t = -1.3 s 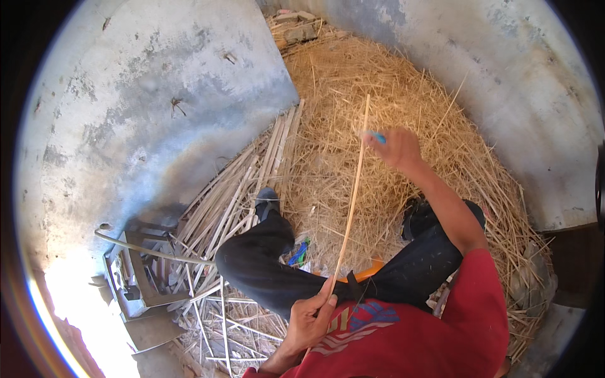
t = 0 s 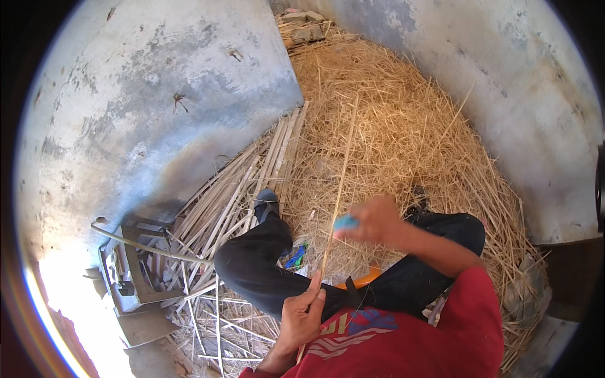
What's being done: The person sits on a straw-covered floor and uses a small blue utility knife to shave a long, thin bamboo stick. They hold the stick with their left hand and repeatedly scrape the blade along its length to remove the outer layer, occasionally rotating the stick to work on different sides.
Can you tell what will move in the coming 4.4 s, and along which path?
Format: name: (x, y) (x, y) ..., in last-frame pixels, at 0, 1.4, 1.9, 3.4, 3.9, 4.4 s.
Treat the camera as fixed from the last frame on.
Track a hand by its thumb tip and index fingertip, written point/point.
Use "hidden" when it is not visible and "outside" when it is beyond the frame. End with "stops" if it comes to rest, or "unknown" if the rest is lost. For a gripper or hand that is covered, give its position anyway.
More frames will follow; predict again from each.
long thin bamboo stick: (334, 222) (324, 216) (316, 219) (322, 227) stops
small blue utility knife: (352, 222) (401, 138) (368, 196) (366, 204) (362, 213) (359, 216)
left hand: (324, 294)/(319, 271) (312, 291)/(311, 271) (319, 235)/(319, 240) (335, 222)/(333, 224) (340, 220)/(335, 219) (336, 225)/(330, 221)
right hand: (335, 243)/(360, 225) (387, 143)/(411, 152) (364, 207)/(380, 193) (376, 204)/(381, 201) (368, 218)/(376, 209) (368, 215)/(374, 211)

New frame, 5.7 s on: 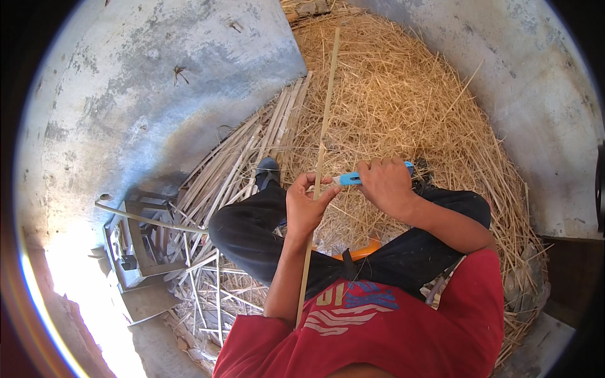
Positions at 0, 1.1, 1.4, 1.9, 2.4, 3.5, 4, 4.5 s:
long thin bamboo stick: (319, 178) (299, 180) (320, 176) (319, 176) (317, 177) (331, 178) (338, 182) (331, 189)
small blue utility knife: (357, 178) (360, 177) (357, 179) (356, 181) (353, 184) (359, 167) (363, 148) (348, 196)
left hand: (338, 189)/(326, 180) (319, 189)/(306, 184) (337, 192)/(324, 186) (334, 188)/(323, 185) (332, 190)/(320, 185) (319, 200)/(337, 215) (326, 227)/(338, 235) (323, 237)/(329, 237)
right hand: (370, 178)/(372, 174) (371, 178)/(374, 175) (367, 180)/(371, 177) (370, 180)/(372, 178) (367, 182)/(368, 180) (344, 179)/(369, 168) (351, 158)/(381, 151) (339, 204)/(368, 184)

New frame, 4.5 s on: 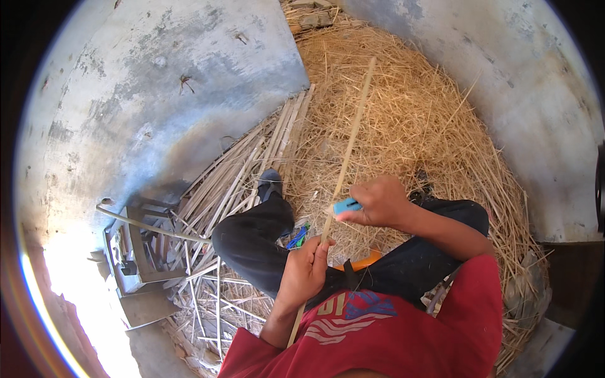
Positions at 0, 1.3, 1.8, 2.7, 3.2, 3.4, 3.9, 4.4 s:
long thin bamboo stick: (336, 198) (344, 187) (344, 189) (345, 196) (332, 200) (335, 190) (345, 193) (344, 195)
small blue utility knife: (352, 205) (360, 194) (370, 158) (368, 167) (402, 127) (355, 189) (373, 151) (375, 137)
left hand: (328, 245)/(334, 245) (332, 250)/(335, 229) (329, 259)/(330, 237) (325, 274)/(327, 253) (314, 264)/(324, 252) (318, 245)/(335, 232) (325, 245)/(345, 235) (320, 246)/(341, 238)
right hand: (344, 213)/(372, 194) (348, 201)/(374, 181) (353, 173)/(383, 165) (355, 182)/(378, 168) (385, 124)/(405, 138) (342, 203)/(371, 186) (351, 179)/(380, 167) (351, 168)/(381, 159)

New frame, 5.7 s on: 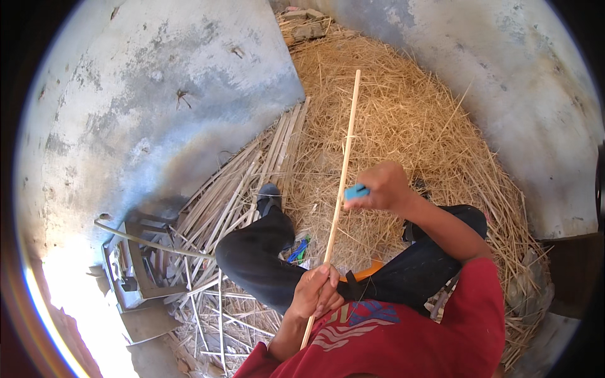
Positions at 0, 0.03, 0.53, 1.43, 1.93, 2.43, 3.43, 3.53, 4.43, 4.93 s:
long thin bamboo stick: (337, 208) (338, 209) (369, 220) (353, 209) (354, 210) (344, 210) (353, 192) (353, 191) (375, 216) (329, 202)
small blue utility knife: (359, 191) (362, 180) (412, 114) (382, 162) (394, 128) (433, 107) (370, 195) (368, 198) (422, 99) (372, 177)
left hand: (321, 266)/(334, 284) (321, 268)/(335, 285) (335, 288)/(349, 307) (325, 286)/(334, 261) (323, 304)/(335, 281) (320, 300)/(328, 280) (341, 253)/(341, 227) (340, 251)/(340, 225) (338, 310)/(345, 285) (320, 258)/(322, 233)
right hand: (347, 205)/(374, 188) (350, 194)/(376, 181) (392, 117)/(411, 128) (365, 178)/(387, 172) (384, 137)/(404, 138) (422, 99)/(439, 120) (355, 211)/(384, 190) (352, 216)/(381, 192) (405, 99)/(420, 112) (360, 188)/(384, 179)

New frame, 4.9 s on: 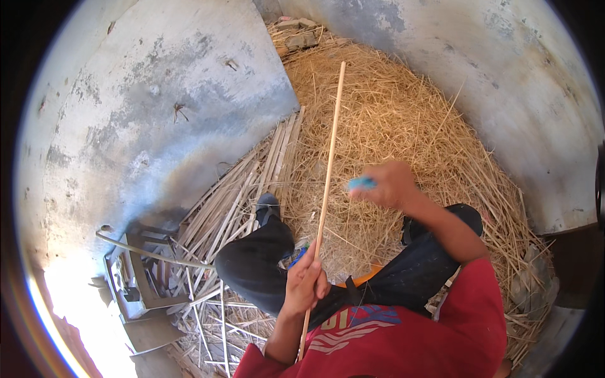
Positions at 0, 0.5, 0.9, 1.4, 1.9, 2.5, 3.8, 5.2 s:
long thin bamboo stick: (323, 210) (346, 208) (344, 205) (337, 206) (356, 216) (371, 224) (333, 207) (355, 216)
small blue utility knife: (364, 183) (368, 174) (370, 170) (357, 200) (387, 141) hidden (350, 206) (393, 102)
left hand: (316, 264)/(317, 240) (339, 263)/(337, 238) (335, 266)/(333, 242) (330, 271)/(328, 245) (335, 288)/(337, 264) (333, 315)/(338, 293) (319, 269)/(326, 246) (316, 314)/(324, 293)
right hand: (352, 194)/(376, 184) (352, 190)/(380, 182) (353, 192)/(377, 183) (345, 214)/(369, 197) (364, 166)/(388, 166) (396, 110)/(411, 130) (335, 226)/(363, 206) (384, 95)/(404, 114)

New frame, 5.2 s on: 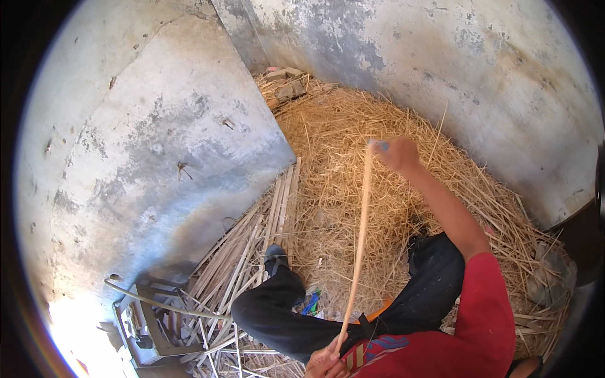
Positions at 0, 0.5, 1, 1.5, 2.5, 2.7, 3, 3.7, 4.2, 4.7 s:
long thin bamboo stick: (359, 257) (339, 245) (343, 253) (339, 246) (352, 252) (361, 258) (349, 255) (338, 251) (345, 245) (342, 243)
small blue utility knife: (383, 146) (353, 260) (358, 213) (353, 258) (367, 219) (380, 183) (363, 236) (363, 230) (365, 222) (362, 220)
left hand: (333, 349)/(338, 330) (332, 311)/(334, 289) (337, 314)/(338, 291) (346, 320)/(336, 293) (346, 334)/(340, 310) (348, 341)/(344, 317) (343, 343)/(336, 319) (330, 314)/(332, 293) (337, 305)/(342, 282) (335, 307)/(340, 284)
right hand: (373, 141)/(394, 155) (345, 271)/(364, 245) (343, 238)/(367, 223) (345, 261)/(367, 240) (356, 225)/(374, 212) (363, 203)/(382, 195) (354, 239)/(371, 220) (353, 243)/(373, 226) (349, 249)/(373, 228) (349, 239)/(374, 222)

